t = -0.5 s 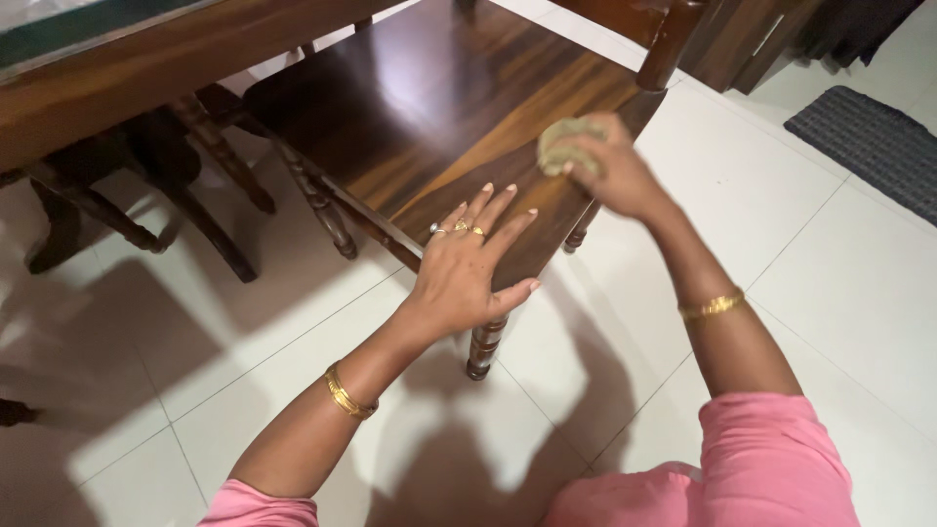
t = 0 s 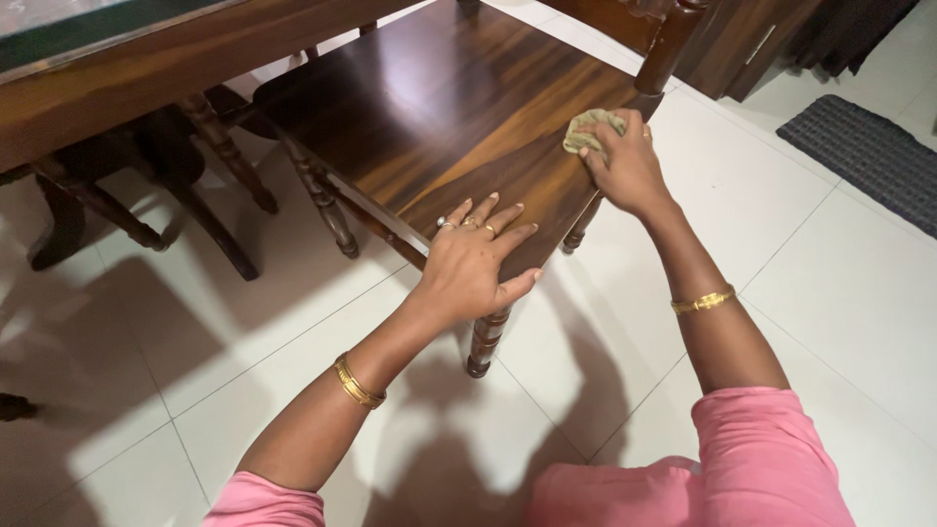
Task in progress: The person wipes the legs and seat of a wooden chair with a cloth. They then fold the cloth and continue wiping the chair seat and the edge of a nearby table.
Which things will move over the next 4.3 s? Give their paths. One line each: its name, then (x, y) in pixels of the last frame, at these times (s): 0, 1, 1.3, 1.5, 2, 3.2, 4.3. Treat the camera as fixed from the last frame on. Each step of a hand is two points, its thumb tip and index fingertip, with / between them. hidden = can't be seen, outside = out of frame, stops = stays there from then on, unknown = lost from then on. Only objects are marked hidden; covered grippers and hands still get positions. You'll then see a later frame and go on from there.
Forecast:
olive green cloth: (593, 133) (530, 168) (488, 174) (453, 177) (542, 114) hidden (579, 44)
left hand: (534, 275)/(531, 225) (532, 275)/(525, 227) (537, 281)/(535, 210) (537, 281)/(536, 207) (542, 278)/(540, 225) (506, 290)/(495, 243) (505, 290)/(491, 235)
right hand: (584, 153)/(587, 132) (555, 163)/(538, 137) (493, 221)/(473, 194) (464, 228)/(436, 191) (532, 138)/(523, 116) (328, 94)/(315, 73) (549, 62)/(564, 34)

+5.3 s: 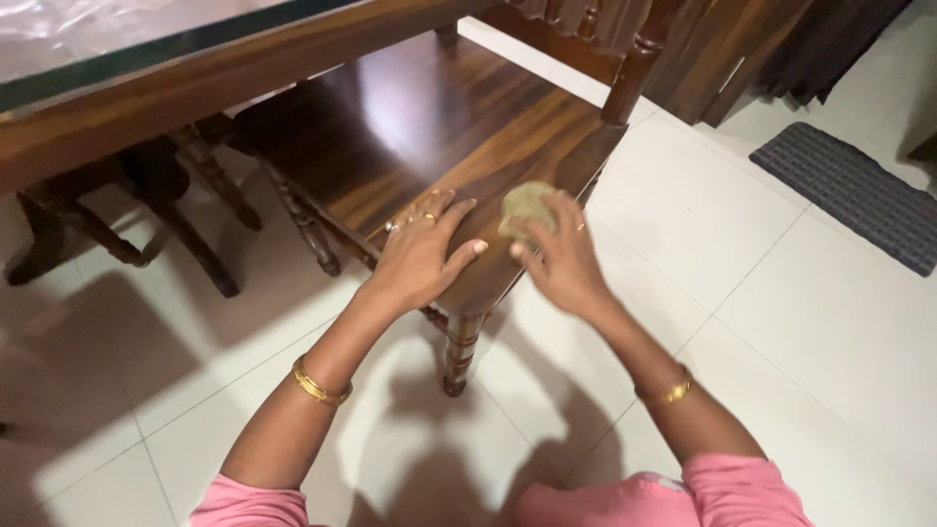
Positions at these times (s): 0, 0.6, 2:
olive green cloth: (529, 212) (563, 172) (600, 171)
left hand: (481, 246)/(467, 200) (501, 265)/(491, 212) (495, 274)/(485, 225)
right hand: (513, 249)/(511, 224) (561, 190)/(550, 185) (587, 173)/(608, 152)

